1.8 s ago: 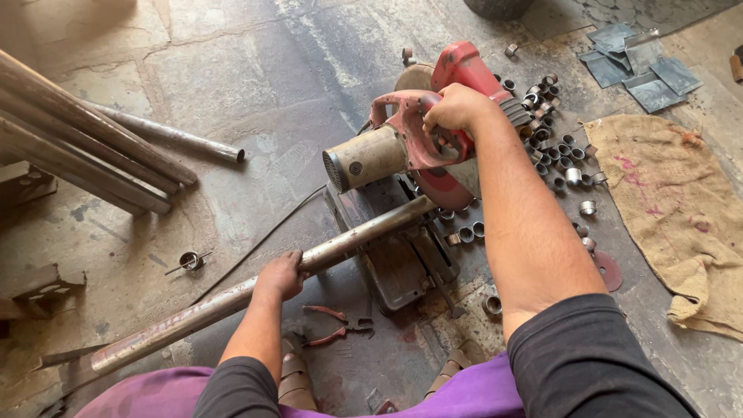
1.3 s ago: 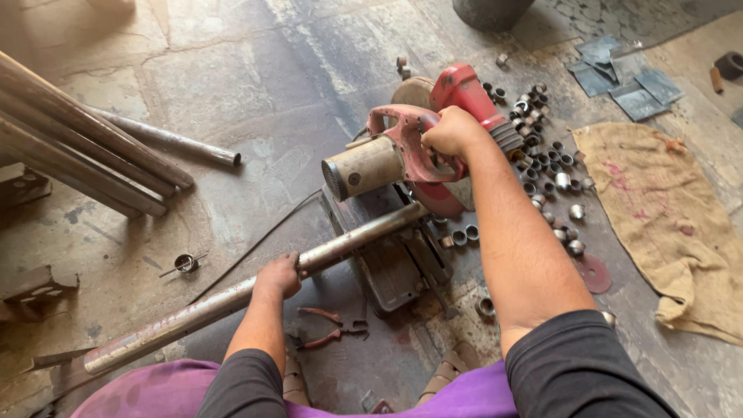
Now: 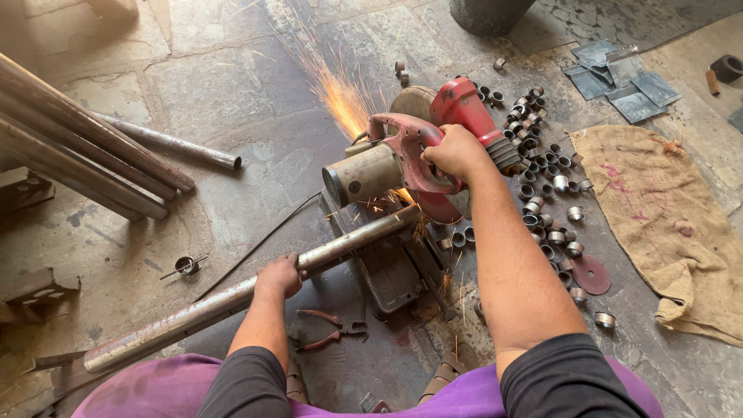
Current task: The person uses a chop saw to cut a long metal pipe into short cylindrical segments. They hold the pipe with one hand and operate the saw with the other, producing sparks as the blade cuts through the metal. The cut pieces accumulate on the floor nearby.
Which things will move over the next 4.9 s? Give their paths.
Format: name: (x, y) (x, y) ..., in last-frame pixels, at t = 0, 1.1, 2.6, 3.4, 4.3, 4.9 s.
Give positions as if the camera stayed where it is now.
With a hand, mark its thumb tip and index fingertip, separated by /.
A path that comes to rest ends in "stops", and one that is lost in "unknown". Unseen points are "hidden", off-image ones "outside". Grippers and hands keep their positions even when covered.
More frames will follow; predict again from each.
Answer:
red chop saw: (411, 164) (411, 166) (412, 173) (414, 178) stops
right hand: (426, 158)/(429, 146) (428, 163)/(430, 151) (433, 178)/(435, 163) (437, 188)/(443, 171) (438, 198)/(446, 178) (437, 201)/(447, 180)

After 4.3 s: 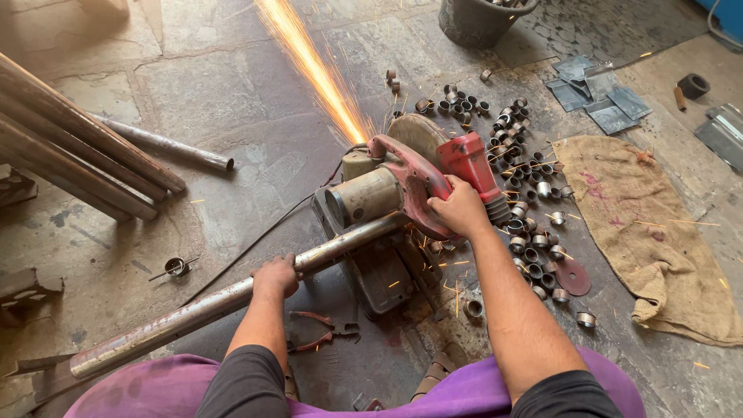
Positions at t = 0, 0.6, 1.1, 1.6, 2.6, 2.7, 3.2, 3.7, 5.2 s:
long metal pipe: (244, 293) (244, 293) (244, 294) (244, 295) (281, 276) (277, 276) (264, 289) stops
red chop saw: (409, 186) (408, 186) (409, 188) (412, 187) (408, 151) (409, 151) (406, 153) stops
left hand: (300, 275)/(290, 261) (301, 276)/(291, 261) (301, 277)/(292, 261) (303, 279)/(292, 262) (303, 287)/(310, 266) (301, 287)/(309, 266) (303, 280)/(301, 258) stops
right hand: (431, 202)/(438, 182) (430, 205)/(439, 184) (432, 206)/(440, 187) (438, 208)/(443, 197) (419, 134)/(424, 130) (420, 134)/(424, 129) (417, 136)/(421, 132) (417, 136)/(421, 134) (418, 142)/(420, 140)

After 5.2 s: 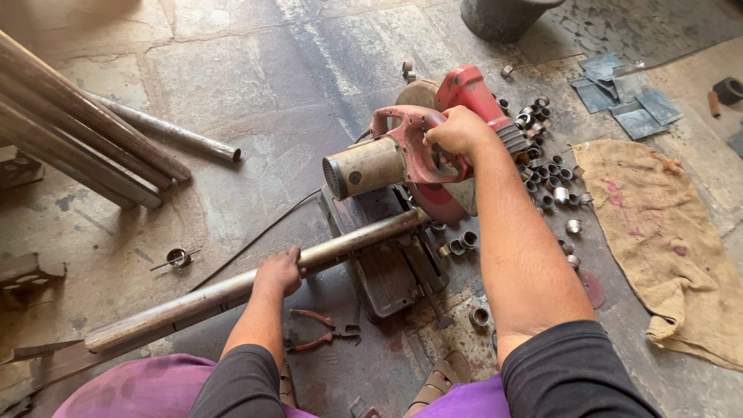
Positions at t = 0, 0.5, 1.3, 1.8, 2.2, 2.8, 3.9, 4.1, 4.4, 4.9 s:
red chop saw: (413, 156) (414, 160) (414, 164) (416, 165) (415, 166) (415, 167) (417, 171) (416, 173) (416, 176) (417, 179)
right hand: (428, 142)/(430, 139) (431, 153)/(433, 148) (433, 160)/(435, 153) (434, 160)/(438, 154) (435, 161)/(439, 156) (436, 164)/(439, 157) (438, 174)/(443, 165) (438, 177)/(444, 167) (438, 183)/(445, 171) (439, 191)/(446, 178)

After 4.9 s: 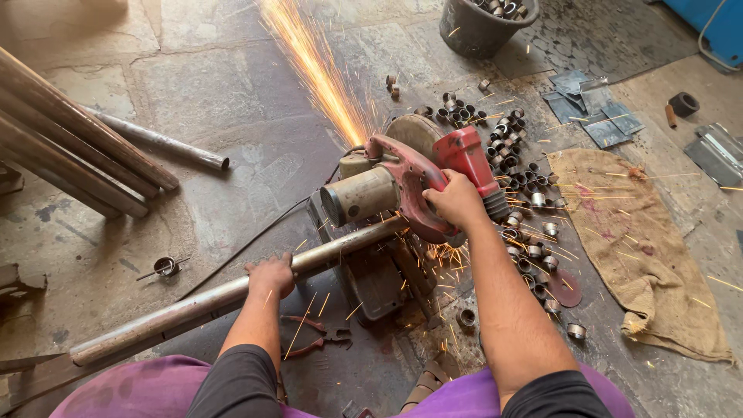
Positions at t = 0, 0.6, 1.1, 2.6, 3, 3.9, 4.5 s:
long metal pipe: (241, 290) (240, 291) (240, 291) (242, 287) (251, 282) (262, 275) (259, 278)
red chop saw: (405, 183) (403, 189) (404, 191) (406, 170) (407, 156) stops
right hand: (426, 194)/(432, 183) (427, 202)/(435, 191) (427, 207)/(437, 193) (422, 164)/(424, 158) (418, 136)/(423, 139) (412, 140)/(419, 137) (412, 142)/(417, 139)

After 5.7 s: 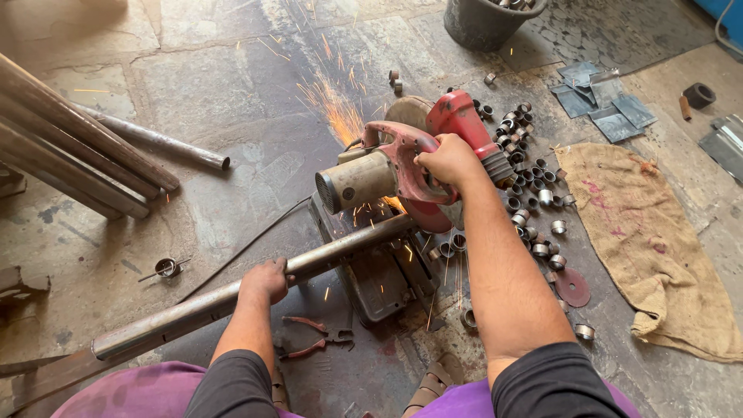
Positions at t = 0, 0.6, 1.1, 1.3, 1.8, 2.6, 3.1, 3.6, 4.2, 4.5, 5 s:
red chop saw: (404, 170) (403, 170) (404, 171) (404, 172) (404, 174) (403, 177) (404, 179) (403, 183) (403, 186) stops
right hand: (418, 161)/(423, 160) (417, 163)/(424, 158) (419, 166)/(425, 161) (420, 167)/(425, 161) (420, 169)/(426, 164) (422, 178)/(429, 168) (424, 185)/(433, 174) (424, 191)/(435, 178) (425, 199)/(438, 183) (426, 202)/(436, 187) (427, 205)/(437, 190)

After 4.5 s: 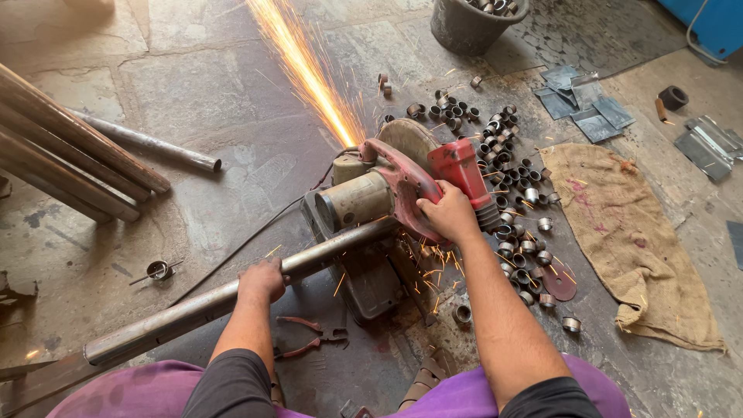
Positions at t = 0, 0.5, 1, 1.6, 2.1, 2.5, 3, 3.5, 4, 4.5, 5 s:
long metal pipe: (247, 288) (248, 288) (247, 289) (248, 285) (257, 279) stops
red chop saw: (398, 189) (399, 190) (400, 190) (400, 175) (397, 157) (394, 157) (394, 159) (395, 164) stops
right hand: (419, 202)/(430, 188) (420, 205)/(431, 191) (422, 206)/(432, 192) (417, 175)/(420, 168) (404, 139)/(412, 140) (402, 139)/(411, 138) (402, 147)/(409, 142) (407, 153)/(412, 151) (411, 162)/(414, 160) stops

